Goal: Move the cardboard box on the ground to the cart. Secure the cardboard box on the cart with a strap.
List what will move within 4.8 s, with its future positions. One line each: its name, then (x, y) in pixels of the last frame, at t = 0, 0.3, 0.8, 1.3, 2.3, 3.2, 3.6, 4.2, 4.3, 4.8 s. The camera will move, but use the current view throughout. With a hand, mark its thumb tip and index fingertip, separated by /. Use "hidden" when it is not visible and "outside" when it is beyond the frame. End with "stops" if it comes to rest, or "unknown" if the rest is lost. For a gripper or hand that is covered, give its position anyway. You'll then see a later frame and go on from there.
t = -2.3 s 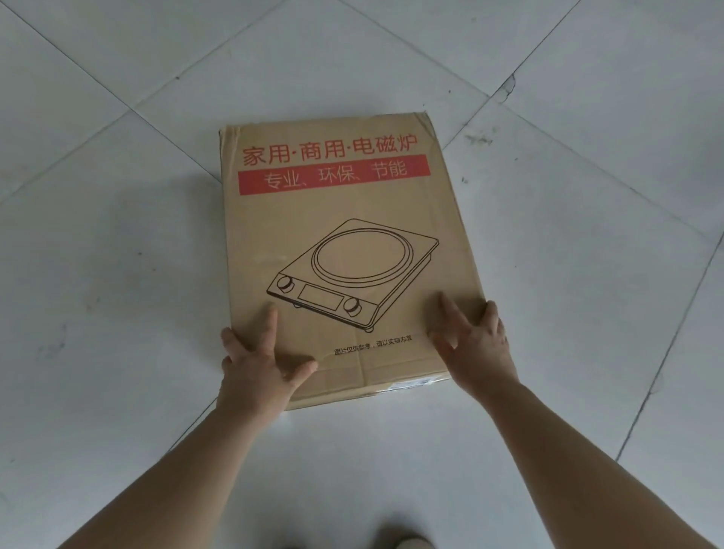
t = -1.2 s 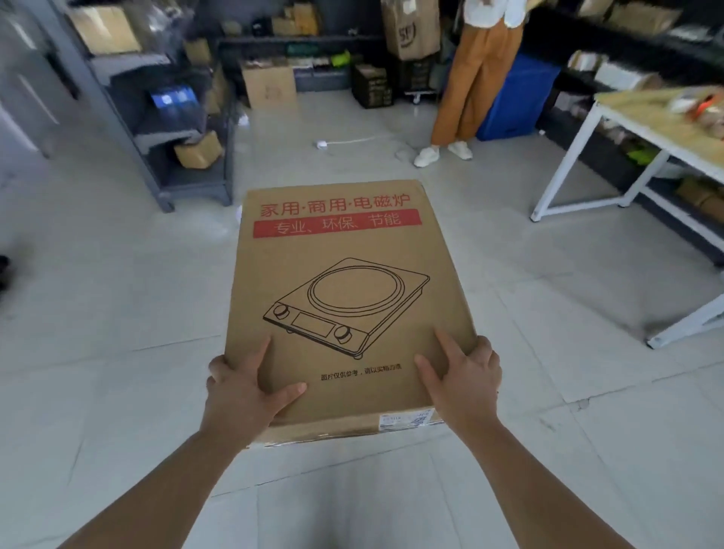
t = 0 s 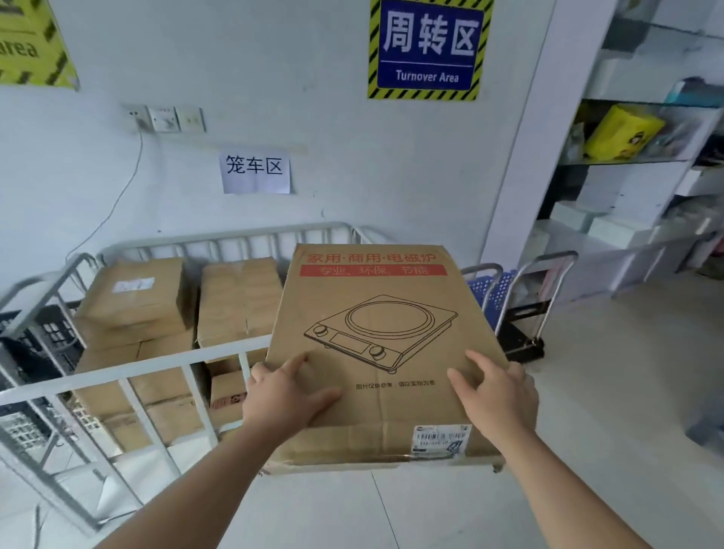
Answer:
cardboard box with induction cooker print: (379, 340) (353, 292) (333, 262) (329, 266) (324, 289) (292, 271) stops
black elastic strap with hooks: hidden hidden hidden hidden hidden (26, 362) (26, 362) (26, 362) (26, 362) (11, 354)
left hand: (340, 388)/(305, 349) (332, 308)/(299, 290) (321, 256)/(296, 249) (313, 254)/(293, 252) (315, 288)/(299, 280) (239, 244)/(228, 248) (124, 267)/(113, 271) (15, 295)/(4, 305) (2, 300)/outside outside
right hand: (451, 367)/(470, 349) (409, 286)/(422, 277) (376, 240)/(385, 235) (357, 242)/(367, 240) (352, 277)/(360, 271) (261, 235)/(258, 228) (161, 254)/(160, 247) (64, 273)/(64, 267) (51, 277)/(51, 272) (21, 301)/(24, 298)

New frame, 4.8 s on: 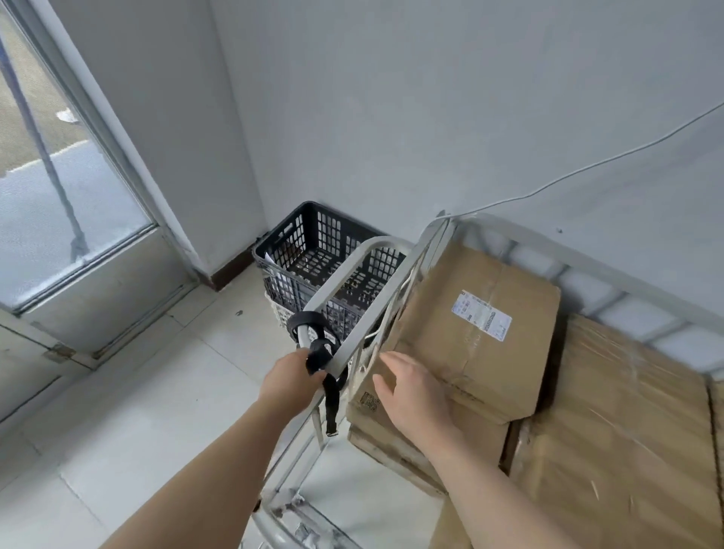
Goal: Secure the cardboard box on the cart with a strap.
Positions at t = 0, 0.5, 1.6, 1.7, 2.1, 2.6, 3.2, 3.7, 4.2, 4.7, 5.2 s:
black elastic strap with hooks: (319, 351) (313, 333) (530, 356) (533, 362) (449, 364) (422, 367) (361, 312) (384, 307) (382, 322) (569, 293) outside
black elastic strap with hooks: (326, 368) (308, 356) (400, 424) (403, 433) (363, 425) (337, 373) (323, 357) (337, 366) (337, 382) (317, 336) (329, 328)
left hand: (321, 369)/(311, 361) (304, 339)/(319, 323) (450, 354)/(462, 345) (447, 361)/(461, 353) (360, 394)/(367, 386) (337, 349)/(326, 348) (357, 298)/(375, 293) (375, 310)/(401, 299) (376, 329)/(397, 312) (276, 290)/(281, 296) (267, 274)/(275, 274)
right hand: (377, 368)/(379, 346) (343, 349)/(349, 320) (647, 427)/(672, 435) (656, 434)/(665, 434) (538, 398)/(541, 400) (513, 376)/(506, 375) (411, 317)/(404, 298) (407, 311)/(391, 285) (396, 330)/(389, 317) (664, 295)/(659, 290) outside

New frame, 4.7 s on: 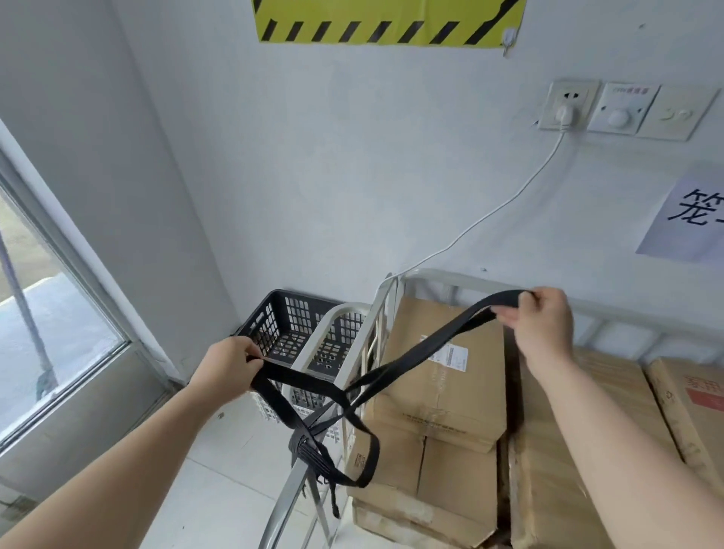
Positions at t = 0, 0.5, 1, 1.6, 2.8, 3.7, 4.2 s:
black elastic strap with hooks: (481, 311) (623, 317) (471, 423) (395, 426) (476, 341) (483, 338) (521, 358)
black elastic strap with hooks: (296, 391) (306, 384) (311, 387) (292, 393) (250, 326) (337, 373) (362, 365)
left hand: (256, 360)/(261, 364) (247, 350)/(254, 349) (286, 354)/(284, 352) (249, 370)/(246, 370) (150, 260)/(150, 254) (333, 392)/(332, 370) (439, 362)/(439, 366)
right hand: (529, 296)/(526, 293) outside (466, 374)/(459, 372) (337, 416)/(333, 413) (496, 322)/(480, 323) (500, 326)/(482, 321) (539, 357)/(527, 346)

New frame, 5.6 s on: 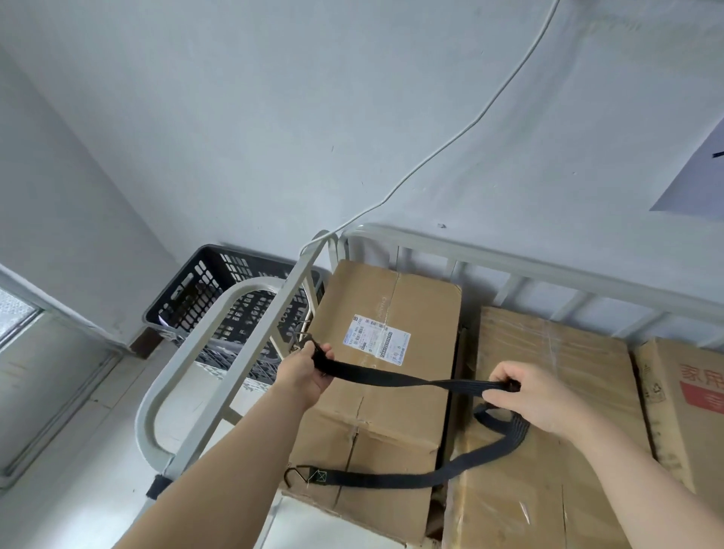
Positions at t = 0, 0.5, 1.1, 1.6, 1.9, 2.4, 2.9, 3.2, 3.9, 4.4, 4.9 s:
black elastic strap with hooks: (492, 402) (468, 351) (507, 375) outside outside outside outside outside outside outside outside
left hand: (313, 343)/(324, 347) (314, 294)/(322, 291) (374, 299)/(383, 300) (486, 359)/(501, 366) (616, 465)/(652, 484) outside outside outside outside outside outside
right hand: (484, 395)/(491, 397) (450, 340)/(447, 336) (514, 366)/(495, 353) outside outside unknown

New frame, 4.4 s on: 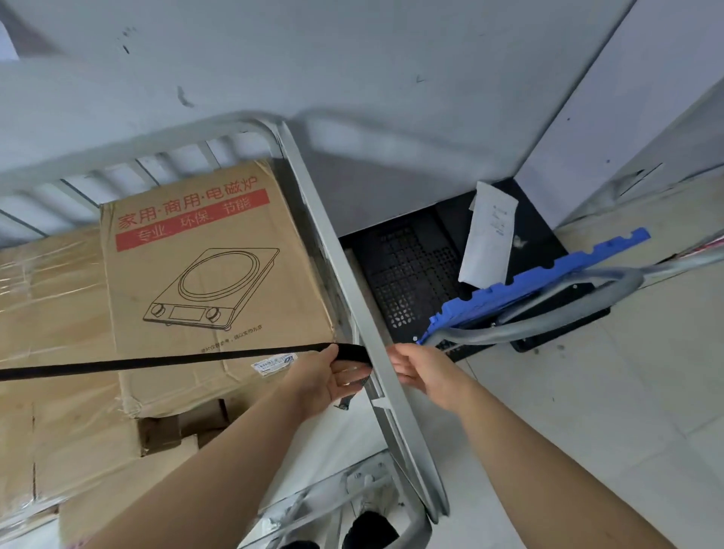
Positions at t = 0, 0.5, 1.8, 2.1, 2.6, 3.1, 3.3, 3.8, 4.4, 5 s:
black elastic strap with hooks: (305, 349) (321, 353) (265, 400) (262, 409) (228, 404) (233, 400) (249, 399) (260, 398) (273, 390) (281, 383)
left hand: (334, 350)/(359, 354) (332, 355)/(353, 365) (323, 455)/(326, 477) (304, 442)/(307, 465) (277, 419)/(268, 445) (288, 410)/(278, 431) (305, 413)/(298, 434) (325, 412)/(321, 430) (325, 408)/(322, 428) (329, 406)/(326, 424)
right hand: (395, 352)/(381, 362) (414, 359)/(404, 381) (409, 391)/(388, 418) (401, 439)/(392, 446) (346, 435)/(344, 433) (360, 413)/(358, 412) (381, 425)/(375, 416) (398, 418)/(397, 425) (399, 421)/(397, 420) (390, 408)/(391, 404)

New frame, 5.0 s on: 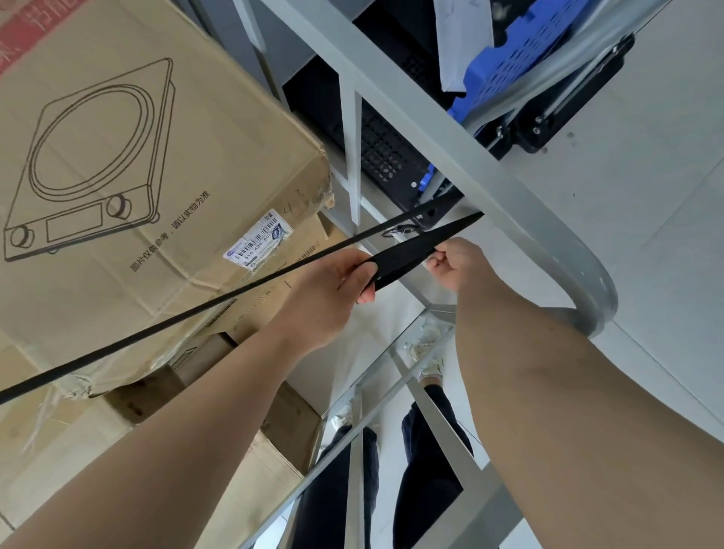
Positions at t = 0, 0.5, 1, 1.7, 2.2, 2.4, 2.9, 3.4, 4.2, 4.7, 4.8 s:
black elastic strap with hooks: (283, 272) (272, 275) (264, 276) (302, 224) outside outside hidden hidden outside outside outside
left hand: (366, 263)/(373, 288) (361, 267)/(365, 293) (340, 290)/(346, 321) (347, 323)/(350, 356) (193, 525)/outside outside outside outside outside outside outside
right hand: (432, 251)/(434, 243) (439, 258)/(437, 250) (446, 272)/(451, 288) (559, 172)/(550, 173) (291, 453)/(266, 428) (207, 533)/outside outside outside outside outside outside

